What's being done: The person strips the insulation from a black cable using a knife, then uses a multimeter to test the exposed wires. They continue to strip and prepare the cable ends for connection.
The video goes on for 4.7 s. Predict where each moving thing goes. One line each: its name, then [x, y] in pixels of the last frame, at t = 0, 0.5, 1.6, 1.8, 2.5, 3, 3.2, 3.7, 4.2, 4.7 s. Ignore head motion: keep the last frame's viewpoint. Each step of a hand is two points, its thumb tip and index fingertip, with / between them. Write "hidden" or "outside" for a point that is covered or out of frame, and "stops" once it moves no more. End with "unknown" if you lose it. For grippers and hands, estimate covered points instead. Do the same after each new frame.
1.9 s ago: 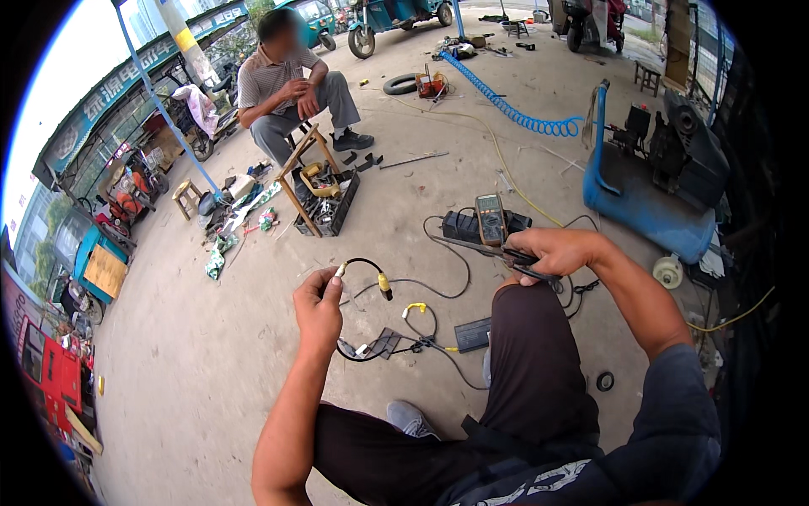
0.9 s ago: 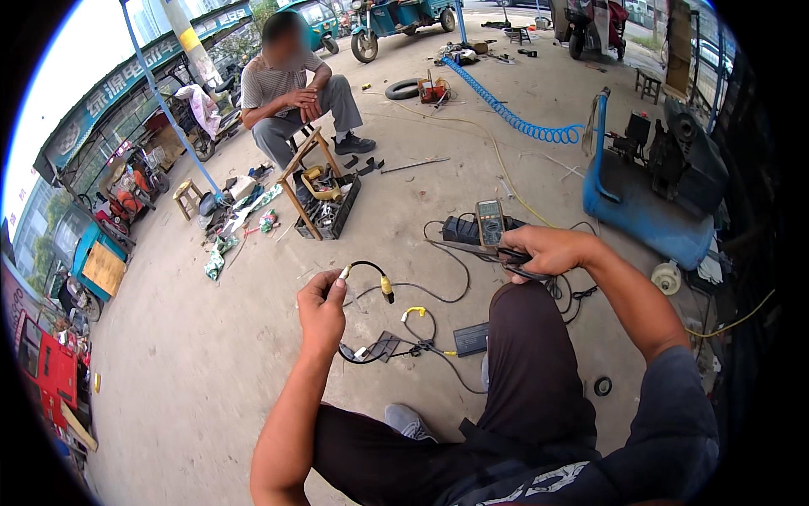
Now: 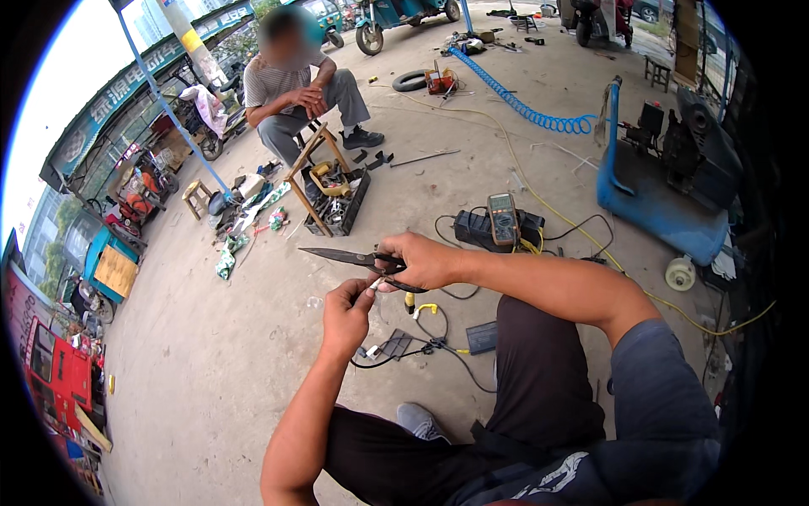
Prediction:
large black-handled scissors: [367, 261] [372, 259] [378, 257] [379, 257] [379, 257] [378, 260] [376, 260] [379, 258] [388, 247] [400, 246]
short black cable end with yellow connector: [408, 296] [419, 300] [434, 297] [435, 295] [437, 295] [445, 297] [448, 307] [453, 309] [449, 301] [439, 302]
left hand: [369, 290]/[374, 286] [377, 293]/[380, 288] [387, 297]/[384, 291] [389, 298]/[385, 291] [390, 300]/[385, 297] [389, 302]/[383, 303] [389, 301]/[380, 300] [383, 294]/[381, 286] [395, 299]/[397, 284] [368, 282]/[369, 275]
right hand: [379, 291]/[382, 268] [383, 291]/[393, 271] [392, 285]/[400, 266] [393, 285]/[401, 267] [393, 285]/[401, 268] [394, 289]/[401, 272] [391, 291]/[401, 273] [391, 288]/[399, 271] [396, 279]/[405, 263] [403, 276]/[404, 264]

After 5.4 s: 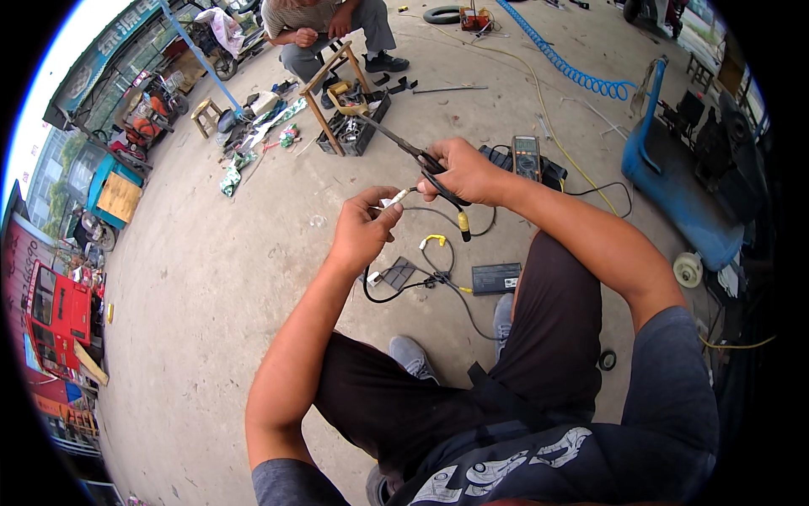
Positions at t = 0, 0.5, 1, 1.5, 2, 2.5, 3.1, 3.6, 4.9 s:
large black-handled scissors: [418, 154] [427, 162] [420, 200] [410, 190] [412, 194] [418, 188] [406, 206] [405, 208] [419, 152]
short black cable end with yellow connector: [461, 219] [399, 191] [403, 183] [419, 173] [425, 167] [424, 163] [404, 184] [401, 193] [404, 212]
long black charger cable with white-taped end: [368, 292] [377, 290] [380, 284] [384, 286] [383, 275] [382, 260] [384, 279] [380, 281] [379, 290]
left hand: [401, 206]/[399, 199] [362, 190]/[364, 191] [363, 184]/[364, 185] [383, 187]/[386, 187] [380, 186]/[386, 188] [366, 182]/[362, 184] [376, 201]/[383, 166] [375, 201]/[383, 170] [384, 191]/[389, 187]
right hand: [419, 185]/[424, 177] [412, 177]/[432, 186] [410, 211]/[445, 225] [401, 200]/[431, 219] [417, 216]/[429, 209] [421, 211]/[435, 203] [419, 231]/[427, 231] [418, 230]/[424, 230] [410, 188]/[419, 185]

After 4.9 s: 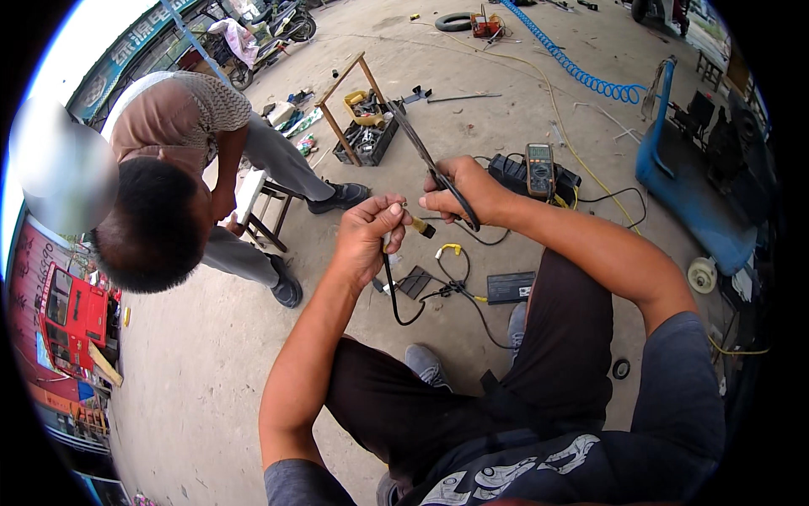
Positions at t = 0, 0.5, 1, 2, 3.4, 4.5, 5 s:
large black-handled scissors: [431, 164] [430, 175] [424, 184] [446, 163] [442, 174] [543, 147] [605, 318]
short black cable end with yellow connector: [417, 224] [420, 219] [421, 216] [412, 213] [409, 228] [367, 225] [359, 244]
long black charger cable with white-taped end: [393, 300] [396, 300] [396, 300] [414, 323] stops
left hand: [397, 204]/[402, 199] [380, 193]/[388, 196] [359, 188]/[373, 191] [348, 192]/[353, 194] [379, 198]/[385, 202] [403, 225]/[375, 216] [397, 243]/[371, 234]
right hand: [423, 201]/[432, 197] [434, 216]/[434, 202] [435, 224]/[436, 210] [437, 191]/[437, 188] [439, 206]/[437, 201] [498, 139]/[504, 148] [597, 328]/[609, 331]

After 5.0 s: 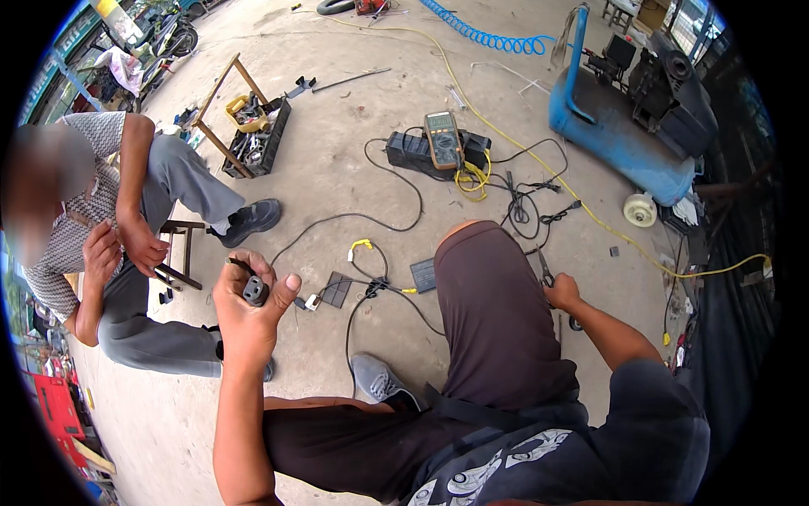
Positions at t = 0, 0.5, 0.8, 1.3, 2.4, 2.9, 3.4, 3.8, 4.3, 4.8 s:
short black cable end with yellow connector: [254, 288] [272, 287] [270, 296] [270, 305] [389, 161] [428, 159] [431, 157] [411, 167] [319, 223] [260, 303]
left hand: [296, 275]/[265, 271] [322, 278]/[286, 270] [316, 284]/[279, 271] [317, 294]/[276, 276] [403, 158]/[394, 155] [438, 158]/[432, 155] [438, 158]/[433, 154] [419, 168]/[414, 166] [332, 225]/[326, 224] [298, 297]/[284, 288]
right hand: [542, 288]/[555, 287] [531, 263]/[537, 268] [465, 152]/[468, 159] [447, 145]/[448, 148] [447, 147]/[448, 148] [445, 147]/[448, 149] [451, 150]/[454, 150] [455, 145]/[461, 152] [491, 220]/[495, 226] [499, 288]/[502, 288]

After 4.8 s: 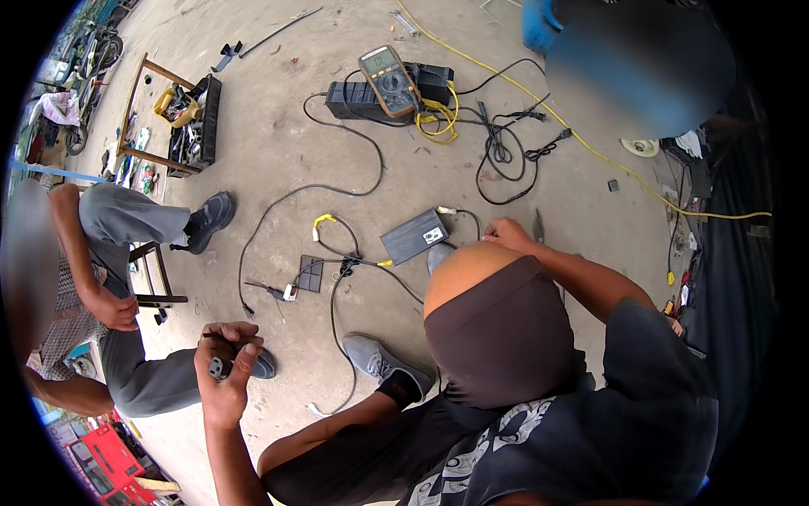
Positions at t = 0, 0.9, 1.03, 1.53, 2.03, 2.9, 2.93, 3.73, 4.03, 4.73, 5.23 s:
short black cable end with yellow connector: [219, 366] [212, 405] [212, 405] [208, 401] [213, 383] [214, 373] [215, 372] [229, 371] [232, 368] [231, 378] [242, 369]
orange and grey multimeter: [389, 81] [389, 81] [389, 81] [389, 81] [389, 81] [389, 81] [389, 81] [405, 76] [409, 73] [416, 79] [404, 76]
orange and black test probes with yellow leads: hidden hidden hidden hidden [420, 72] [417, 70] [417, 69] [449, 50] [452, 48] [438, 92] [444, 92]
left hand: [252, 346]/[237, 338] [244, 375]/[224, 374] [243, 374]/[226, 372] [239, 368]/[218, 367] [246, 356]/[227, 352] [247, 347]/[231, 342] [247, 347]/[231, 342] [268, 344]/[244, 338] [273, 342]/[249, 336] [270, 348]/[246, 345] [286, 344]/[259, 335]
right hand: [485, 238]/[488, 237] [489, 234]/[495, 236] [489, 211]/[494, 215] [455, 105]/[462, 108] [431, 77]/[427, 65] [416, 78]/[421, 73] [418, 78]/[422, 73] [445, 58]/[450, 60] [448, 52]/[453, 54] [429, 87]/[443, 83] [439, 80]/[447, 87]

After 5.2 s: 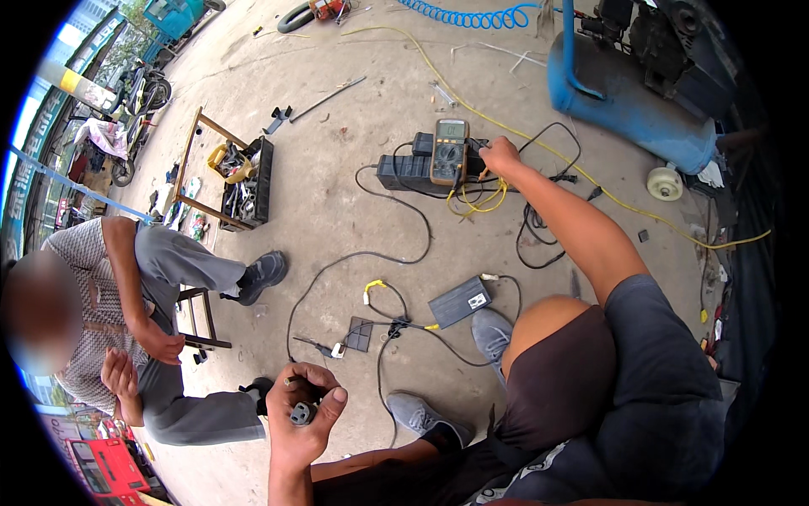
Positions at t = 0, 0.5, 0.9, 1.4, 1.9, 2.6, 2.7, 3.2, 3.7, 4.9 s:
short black cable end with yellow connector: [302, 411] [316, 403] [327, 337] [391, 233] [368, 229] [358, 246] [358, 243] [377, 255] [379, 252] [399, 254]
orange and black test probes with yellow leads: [485, 162] [484, 165] [448, 202] [447, 203] [423, 206] [416, 241] [419, 234] [423, 227] [424, 243] [443, 264]
left hand: [346, 392]/[321, 383] [362, 386]/[341, 381] [377, 320]/[358, 317] [431, 220]/[431, 221] [398, 210]/[398, 215] [384, 226]/[386, 230] [383, 223]/[384, 228] [401, 231]/[398, 230] [396, 229]/[371, 236] [403, 246]/[393, 241]
right hand: [480, 151]/[488, 157] [492, 164]/[482, 159] [456, 193]/[448, 197] [449, 196]/[440, 201] [428, 188]/[415, 194] [430, 260]/[427, 265] [429, 241]/[428, 247] [422, 231]/[425, 231] [435, 243]/[436, 241] [435, 256]/[434, 259]

